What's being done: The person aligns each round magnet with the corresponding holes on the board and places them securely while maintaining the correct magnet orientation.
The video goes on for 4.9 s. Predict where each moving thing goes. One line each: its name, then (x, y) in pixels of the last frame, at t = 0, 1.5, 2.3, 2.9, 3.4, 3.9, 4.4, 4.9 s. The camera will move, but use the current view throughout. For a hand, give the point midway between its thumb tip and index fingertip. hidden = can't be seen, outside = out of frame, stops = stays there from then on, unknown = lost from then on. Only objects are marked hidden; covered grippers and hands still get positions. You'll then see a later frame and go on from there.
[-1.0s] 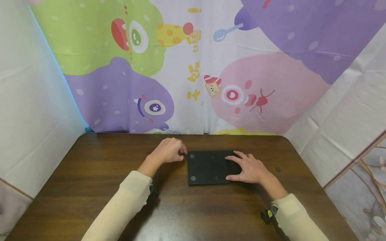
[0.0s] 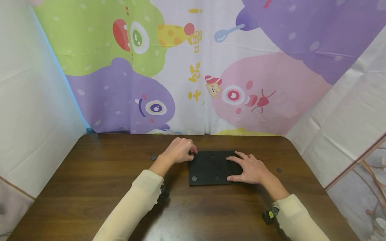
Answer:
round dark gray magnet: (194, 154) (206, 154) (212, 154) (214, 155) stops
left hand: (193, 154) (204, 153) (210, 152) (213, 153) stops

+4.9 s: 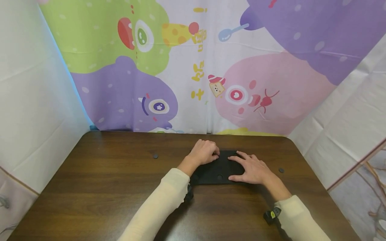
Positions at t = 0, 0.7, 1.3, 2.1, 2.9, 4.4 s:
left hand: (215, 154) (212, 153) (203, 152) (195, 152) (186, 151) (168, 149)

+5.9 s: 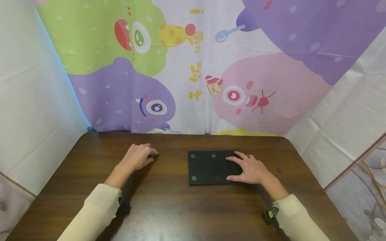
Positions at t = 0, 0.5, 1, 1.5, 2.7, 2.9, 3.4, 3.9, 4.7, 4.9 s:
round dark gray magnet: (153, 157) (153, 157) (153, 157) (153, 157) (157, 157) (160, 156) (165, 158) (171, 160) (182, 163) (183, 164)
left hand: (156, 155) (155, 155) (153, 156) (152, 156) (157, 155) (159, 155) (164, 157) (170, 158) (180, 162) (182, 163)

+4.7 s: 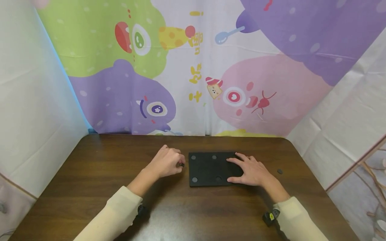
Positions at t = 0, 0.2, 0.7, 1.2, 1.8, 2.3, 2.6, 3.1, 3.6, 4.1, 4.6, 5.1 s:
round dark gray magnet: (182, 165) (184, 166) (191, 167) (197, 169) (206, 172) (211, 174) (214, 175) (216, 178) (218, 178) stops
left hand: (181, 163) (182, 164) (189, 165) (194, 168) (203, 171) (208, 172) (211, 174) (213, 175) stops

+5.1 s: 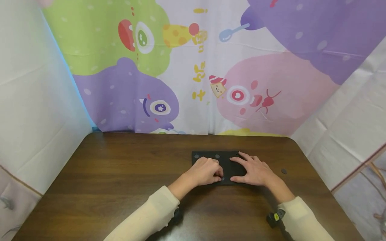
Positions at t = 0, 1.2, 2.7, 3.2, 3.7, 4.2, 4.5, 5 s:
left hand: (219, 175) (206, 169) (198, 165) (197, 168) stops
right hand: (226, 166) (227, 164) (237, 167) (243, 167) (246, 168) (247, 169) (249, 168) (251, 170)

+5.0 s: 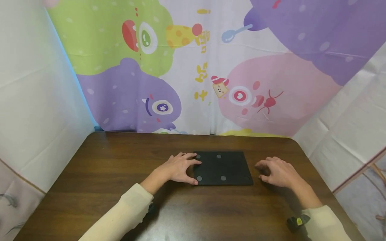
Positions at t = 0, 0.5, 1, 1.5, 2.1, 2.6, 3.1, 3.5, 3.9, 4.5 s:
round dark gray magnet: (261, 172) (261, 172) (261, 172) (260, 172) (260, 172) (259, 172) (259, 173) (259, 172) (257, 173) (252, 174)

